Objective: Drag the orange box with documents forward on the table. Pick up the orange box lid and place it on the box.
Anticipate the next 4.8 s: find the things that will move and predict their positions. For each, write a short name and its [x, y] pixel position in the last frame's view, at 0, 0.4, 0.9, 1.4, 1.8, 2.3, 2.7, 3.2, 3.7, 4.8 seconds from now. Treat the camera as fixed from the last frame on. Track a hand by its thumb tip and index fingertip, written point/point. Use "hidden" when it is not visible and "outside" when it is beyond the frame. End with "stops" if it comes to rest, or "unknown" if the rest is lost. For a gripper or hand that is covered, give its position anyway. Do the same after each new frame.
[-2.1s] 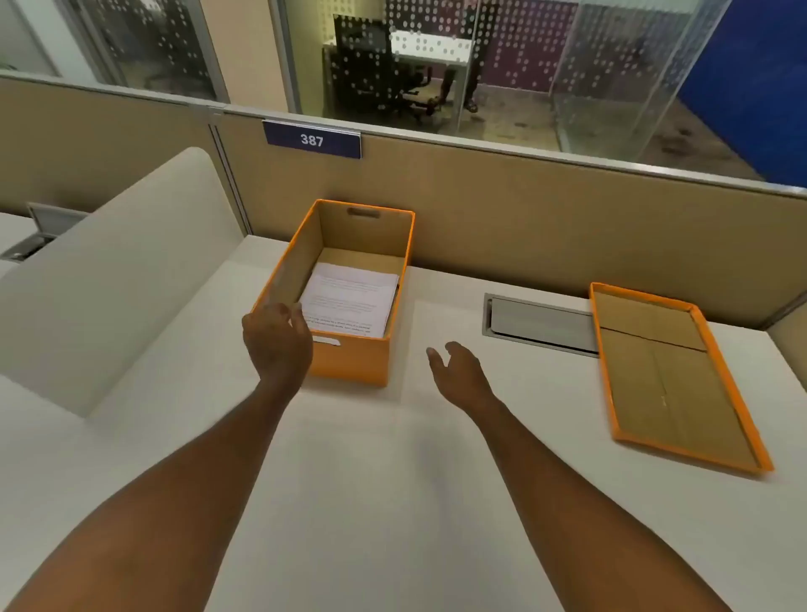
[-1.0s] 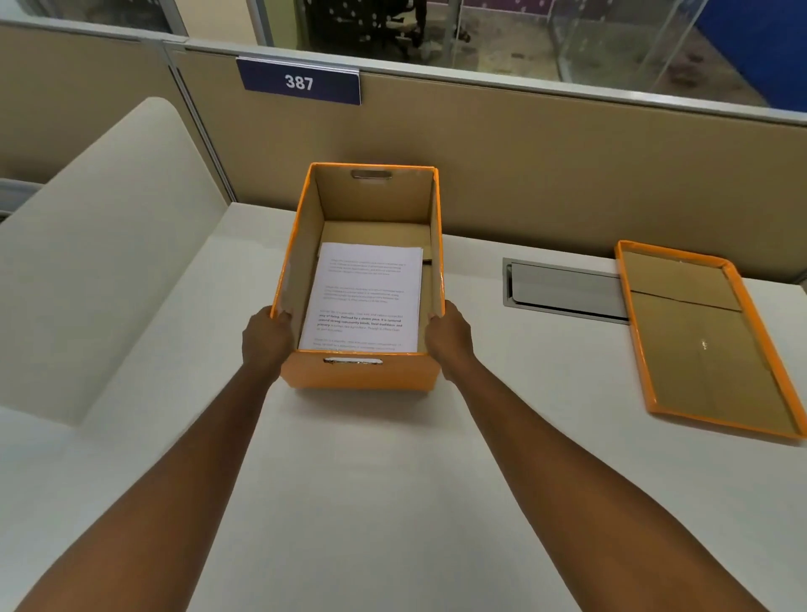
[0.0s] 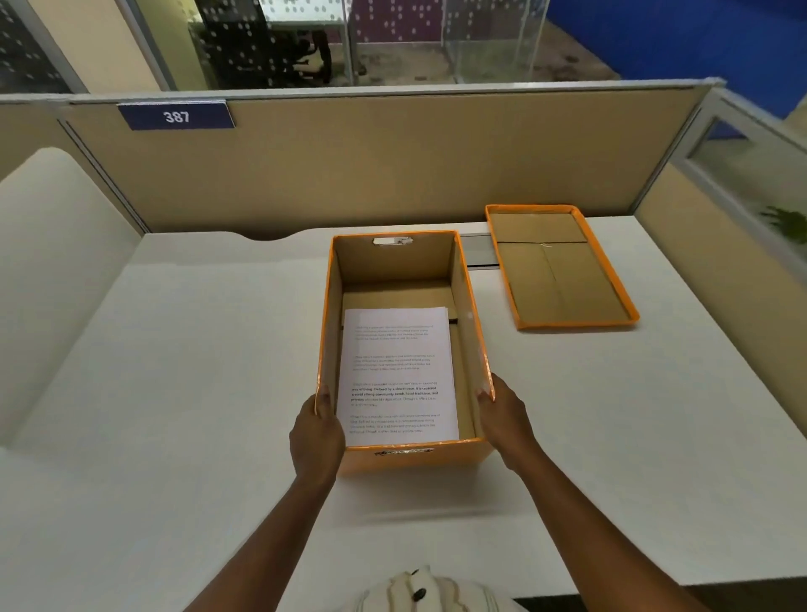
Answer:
orange cardboard box with documents: [401, 350] [400, 361] [384, 354] stops
orange box lid: [557, 266] [557, 266] [557, 266] [558, 268] [547, 273] [546, 275] [568, 260] [584, 227] [497, 176] [403, 330]
left hand: [320, 389]/[339, 405] [326, 395]/[336, 415] [471, 337]/[450, 322] [533, 302]/[518, 314] [522, 296]/[508, 304] [518, 288]/[504, 300] [537, 286]/[513, 298] [653, 203]/[613, 240] [582, 241]/[571, 217] [337, 348]/[318, 325]
right hand: [480, 389]/[481, 371] [479, 391]/[479, 375] [511, 358]/[521, 362] [598, 304]/[619, 305] [615, 292]/[632, 296] [632, 288]/[634, 295] [677, 276]/[676, 282] [684, 282]/[712, 234] [594, 312]/[622, 250] [493, 396]/[498, 394]

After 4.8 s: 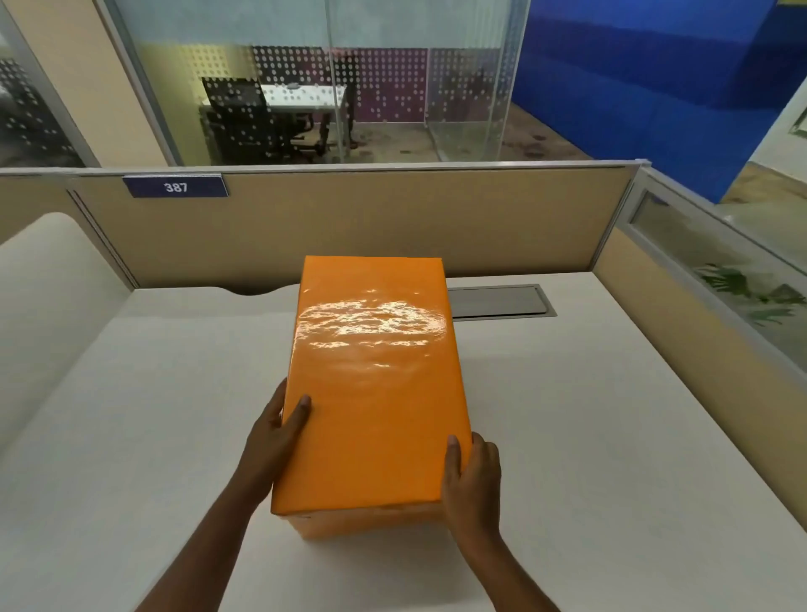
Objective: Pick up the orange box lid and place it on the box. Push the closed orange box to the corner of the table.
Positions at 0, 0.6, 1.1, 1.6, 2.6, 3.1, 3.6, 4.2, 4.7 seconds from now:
orange cardboard box with documents: [372, 521] [372, 521] [372, 521] [372, 521] [372, 521] [372, 521] [372, 521] [372, 521] [376, 504]
orange box lid: [375, 379] [364, 378] [357, 376] [358, 375] [370, 384] [374, 394] [376, 396] [373, 383] [370, 378]
left hand: [304, 393]/[289, 372] [299, 395]/[295, 379] [297, 389]/[301, 378] [292, 366]/[280, 365] [323, 329]/[306, 304] [311, 289]/[319, 305] [315, 293]/[325, 308] [306, 303]/[295, 311] [285, 427]/[294, 431]
right hand: [452, 439]/[459, 438] [439, 439]/[455, 434] [435, 427]/[448, 433] [424, 398]/[459, 382] [409, 334]/[429, 319] [420, 289]/[429, 290] [425, 291]/[431, 289] [434, 296]/[446, 296] [440, 419]/[452, 418]

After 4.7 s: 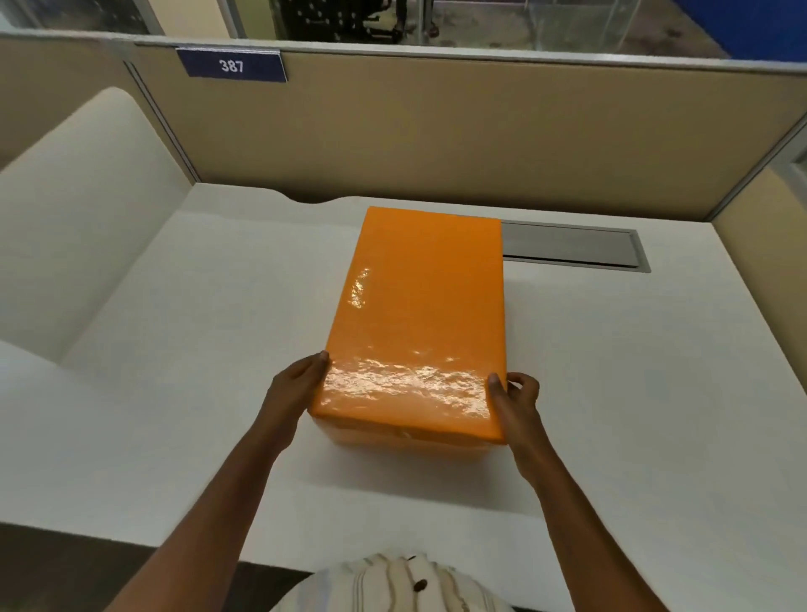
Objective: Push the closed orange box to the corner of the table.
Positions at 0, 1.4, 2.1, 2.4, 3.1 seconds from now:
orange cardboard box with documents: [410, 442] [242, 332] [154, 283] [154, 275] [150, 277]
orange box lid: [421, 318] [239, 219] [143, 181] [145, 178] [151, 180]
left hand: [326, 353]/[335, 357] [161, 279]/[172, 269] [74, 236]/[85, 228] [71, 231]/[88, 231] [83, 262]/[116, 283]
right hand: [493, 374]/[505, 373] [300, 276]/[326, 262] [186, 226]/[223, 218] [187, 225]/[221, 215] [218, 242]/[261, 240]

